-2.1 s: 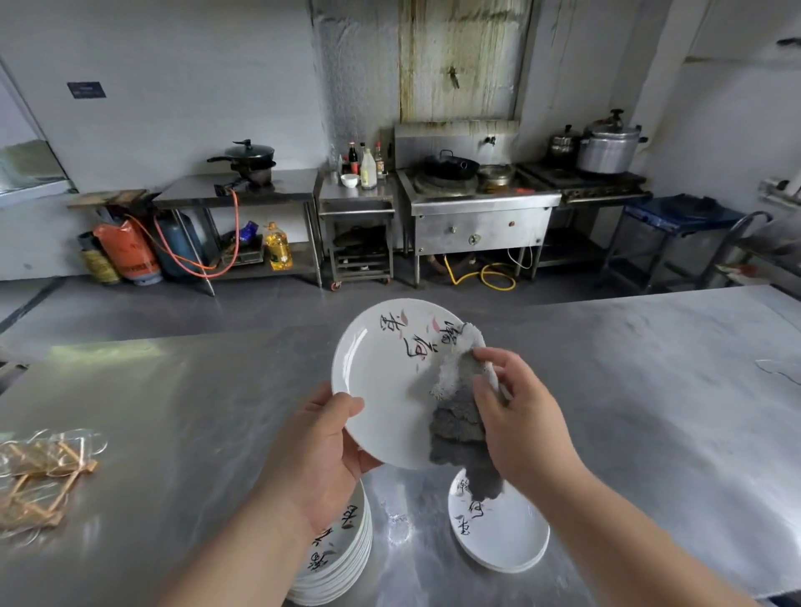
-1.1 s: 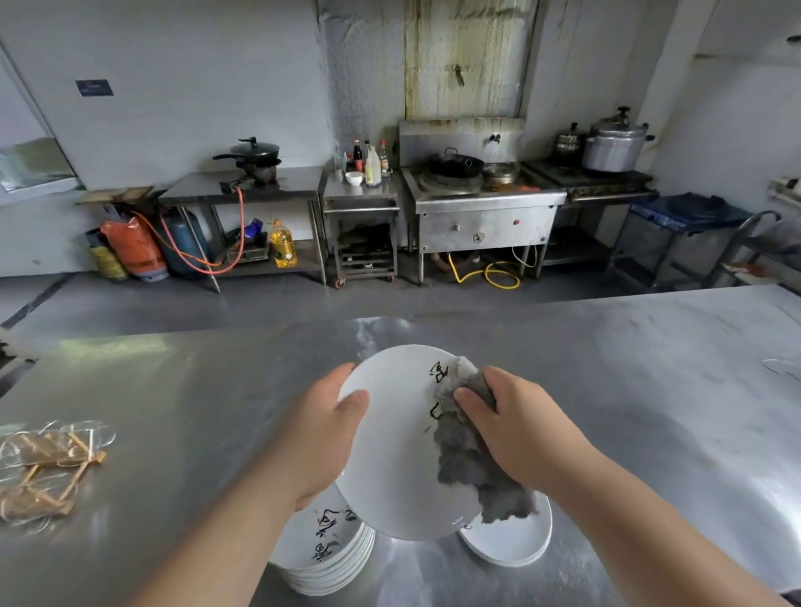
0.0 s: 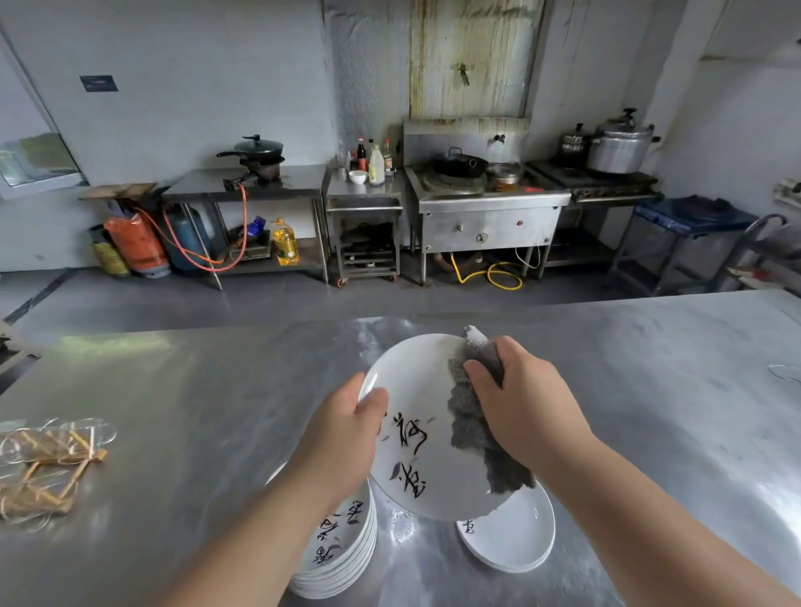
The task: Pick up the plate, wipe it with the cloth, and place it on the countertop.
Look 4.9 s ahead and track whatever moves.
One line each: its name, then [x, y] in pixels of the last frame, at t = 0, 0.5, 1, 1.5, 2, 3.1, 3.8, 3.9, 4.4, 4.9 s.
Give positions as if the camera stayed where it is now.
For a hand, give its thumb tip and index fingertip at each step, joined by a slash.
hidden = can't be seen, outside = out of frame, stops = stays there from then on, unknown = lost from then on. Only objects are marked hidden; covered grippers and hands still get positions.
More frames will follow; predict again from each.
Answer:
gray cleaning cloth: [478, 413] [493, 417] [487, 433] [474, 391] [493, 362] [422, 354] [405, 335] [437, 337] [461, 332] [454, 337]
white plate with calligraphy: [438, 427] [448, 430] [419, 415] [403, 373] [427, 378] [414, 385] [423, 410] [410, 389] [411, 338] [399, 357]
left hand: [383, 387]/[398, 390] [392, 394]/[411, 398] [363, 373]/[379, 386] [343, 380]/[346, 335] [369, 348]/[400, 368] [365, 352]/[407, 343] [372, 357]/[418, 350] [357, 352]/[406, 347] [357, 330]/[412, 325] [357, 339]/[406, 335]
right hand: [473, 360]/[489, 374] [492, 353]/[512, 381] [485, 374]/[508, 401] [480, 391]/[481, 352] [505, 318]/[508, 358] [405, 420]/[425, 318] [403, 360]/[401, 302] [434, 353]/[440, 298] [453, 352]/[481, 292] [439, 363]/[463, 305]

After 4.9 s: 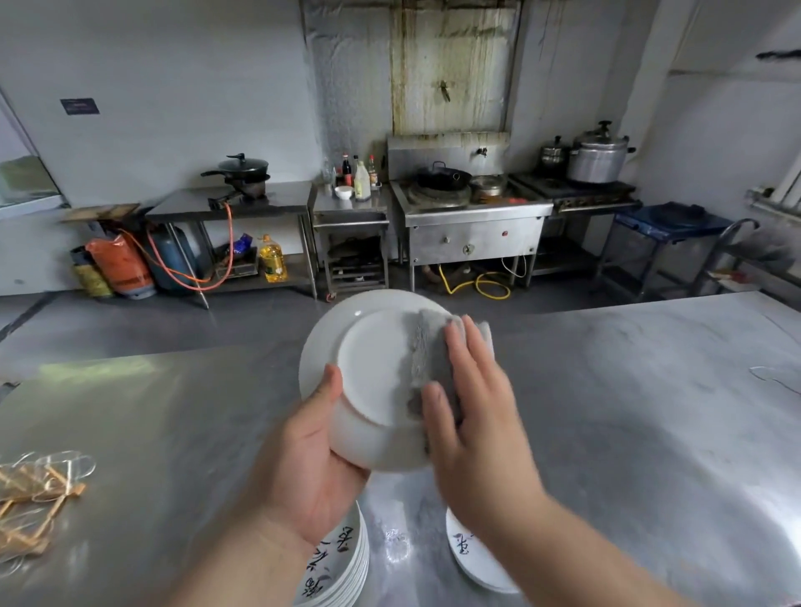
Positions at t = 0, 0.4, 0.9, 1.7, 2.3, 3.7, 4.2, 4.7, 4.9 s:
gray cleaning cloth: [437, 359] [469, 350] [492, 384] [630, 482] [610, 538] [515, 488] [368, 515] [367, 512] [382, 488]
white plate with calligraphy: [383, 380] [419, 404] [456, 384] [537, 442] [524, 489] [501, 520] [491, 533] stops
white plate with calligraphy: [317, 551] [317, 551] [317, 551] [317, 551] [317, 551] [317, 551] [299, 534] [295, 519] [296, 482]
left hand: [339, 364]/[390, 358] [412, 418]/[426, 389] [413, 372]/[460, 370] [505, 422]/[517, 421] [476, 460]/[489, 514] [420, 475]/[406, 459] [256, 525]/[240, 533] [247, 519]/[232, 541] [252, 496]/[252, 483]
right hand: [422, 386]/[445, 326] [455, 346]/[449, 315] [472, 419]/[494, 357] [599, 418]/[605, 449] [579, 468]/[572, 509] [502, 473]/[508, 478] [354, 513]/[360, 508] [353, 497]/[359, 504] [363, 464]/[372, 469]

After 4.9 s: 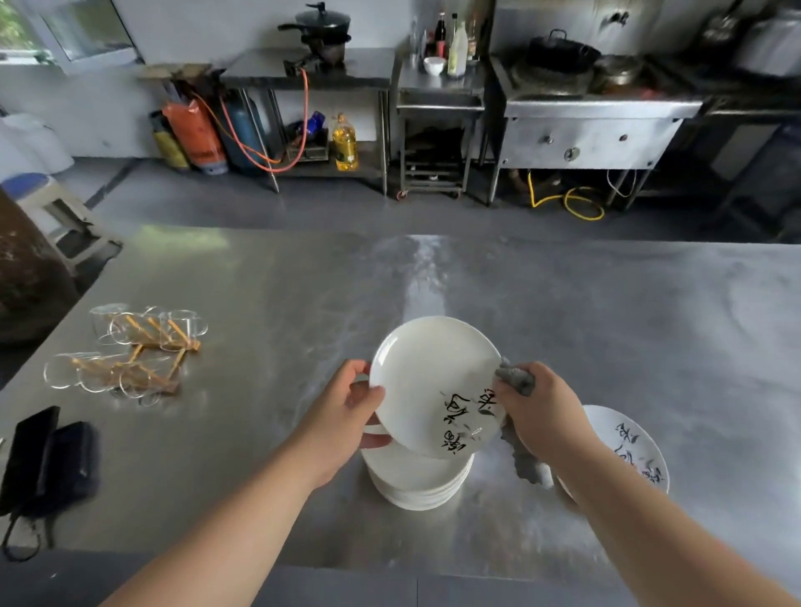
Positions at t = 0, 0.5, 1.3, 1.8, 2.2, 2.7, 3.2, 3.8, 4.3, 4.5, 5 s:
gray cleaning cloth: [517, 407] [503, 310] [627, 299] [649, 298] [647, 297] [639, 288] [656, 284] [592, 352] [619, 271] [649, 276] [631, 305]
white plate with calligraphy: [437, 387] [523, 334] [586, 317] [620, 327] [595, 322] [618, 337] [608, 322] [585, 267] [667, 354] [639, 351] [664, 366]
left hand: [385, 390]/[383, 377] [481, 361]/[485, 307] [544, 363]/[533, 298] [578, 380]/[570, 306] [550, 370]/[551, 295] [588, 388]/[588, 323] [572, 371]/[569, 299] [544, 331]/[555, 268] [614, 388]/[619, 334] [595, 393]/[600, 322] [629, 417]/[624, 336]
right hand: [496, 378]/[506, 385] [526, 383]/[501, 310] [616, 336]/[602, 294] [635, 317]/[599, 266] [609, 382]/[605, 280] [631, 377]/[608, 262] [634, 368]/[636, 259] [584, 445]/[575, 323] [628, 351]/[603, 241] [657, 326]/[656, 228] [631, 387]/[595, 271]

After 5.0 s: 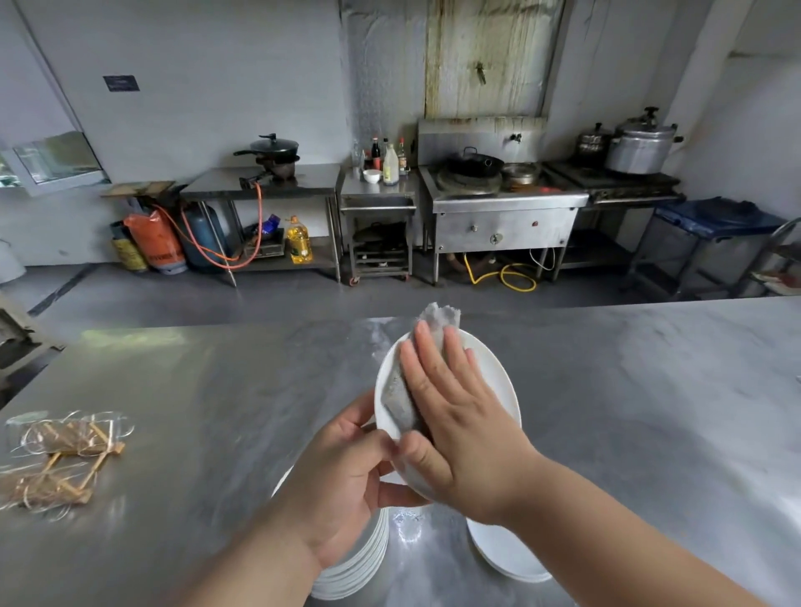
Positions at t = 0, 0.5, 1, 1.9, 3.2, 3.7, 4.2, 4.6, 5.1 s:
gray cleaning cloth: [413, 369] [442, 404] [461, 381] [443, 366] [497, 390] [496, 392] [500, 407] [501, 412] [522, 422]
white plate with calligraphy: [447, 413] [405, 387] [420, 370] [445, 420] [440, 408] [440, 414] [445, 429] [425, 414] [458, 424]
left hand: [412, 454]/[427, 393] [365, 409]/[379, 374] [392, 398]/[399, 358] [395, 431]/[420, 402] [376, 377]/[388, 382] [374, 375]/[384, 392] [383, 380]/[390, 394] [361, 387]/[372, 402] [414, 452]/[447, 432]
right hand: [399, 430]/[402, 345] [435, 473]/[435, 386] [444, 423]/[463, 355] [440, 390]/[443, 325] [491, 345]/[505, 366] [489, 348]/[494, 358] [486, 362]/[492, 367] [492, 360]/[475, 374] [499, 382]/[489, 398]

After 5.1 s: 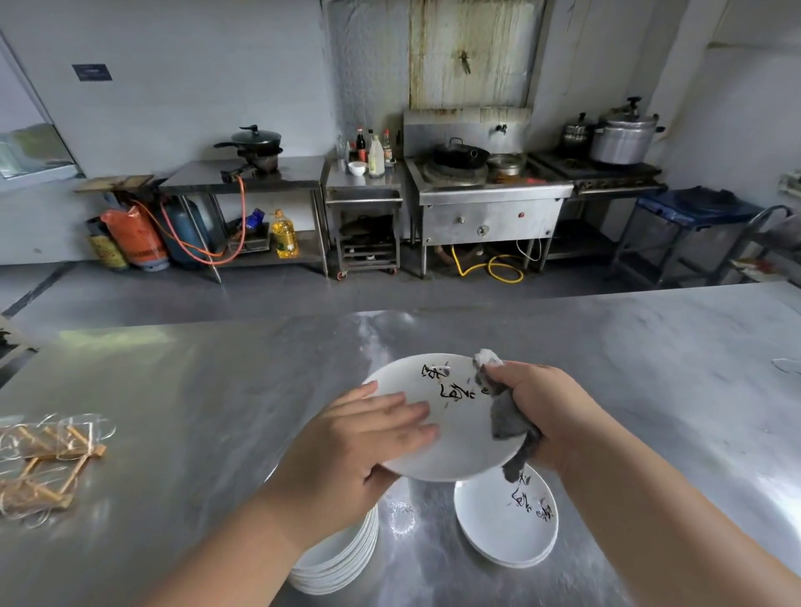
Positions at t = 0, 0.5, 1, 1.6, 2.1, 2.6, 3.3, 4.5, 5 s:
gray cleaning cloth: [507, 413] [426, 340] [436, 345] [430, 350] [470, 337] [504, 323] [517, 318] [548, 356] [631, 460]
white plate with calligraphy: [443, 417] [414, 365] [415, 365] [441, 410] [424, 364] [434, 346] [465, 369] [483, 360] [533, 426]
left hand: [398, 446]/[432, 425] [376, 355]/[412, 336] [363, 343]/[417, 339] [409, 369]/[441, 363] [376, 341]/[415, 335] [400, 351]/[434, 333] [465, 376]/[475, 348] [486, 346]/[509, 349] [524, 404]/[535, 398]
right hand: [484, 374]/[474, 390] [408, 441]/[408, 350] [418, 448]/[422, 345] [418, 416]/[405, 325] [478, 366]/[470, 308] [527, 332]/[508, 290] [525, 324]/[507, 289] [543, 379]/[539, 341] [597, 389]/[617, 422]

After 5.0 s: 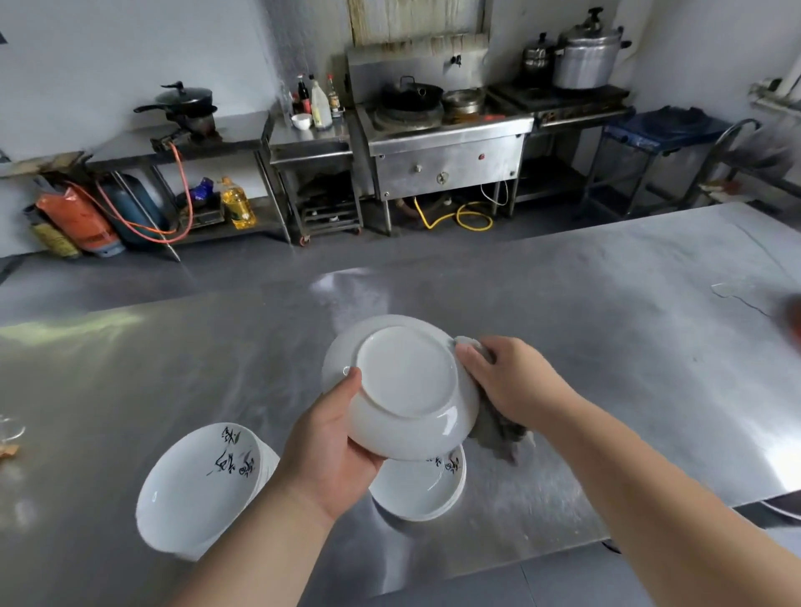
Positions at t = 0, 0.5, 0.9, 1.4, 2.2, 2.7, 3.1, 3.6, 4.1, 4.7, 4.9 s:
gray cleaning cloth: [494, 413] [514, 468] [490, 465] [469, 456] [442, 446] [277, 473] [258, 475] [248, 451] [183, 327] [156, 341] [209, 289]
white plate with calligraphy: [400, 387] [423, 445] [421, 439] [415, 463] [407, 460] [399, 468] stops
white plate with calligraphy: [199, 488] [199, 488] [199, 488] [199, 488] [199, 488] [196, 486] [196, 485] [164, 435] [88, 372] [103, 335] [139, 348]
left hand: [360, 369]/[389, 359] [385, 415]/[375, 458] [357, 408]/[367, 434] [368, 446]/[366, 443] [345, 424]/[334, 417] [166, 453]/[153, 459] [154, 483]/[132, 510] [122, 445]/[122, 443] [83, 397]/[101, 353] [96, 370]/[96, 315] [129, 385]/[153, 322]
right hand: [461, 342]/[486, 374] [471, 423]/[477, 441] [462, 409]/[469, 437] [457, 443]/[472, 447] [433, 417]/[449, 426] [262, 446]/[278, 450] [251, 472]/[256, 474] [242, 423]/[250, 432] [172, 340]/[175, 303] [80, 464]/[152, 346] [101, 391]/[203, 302]

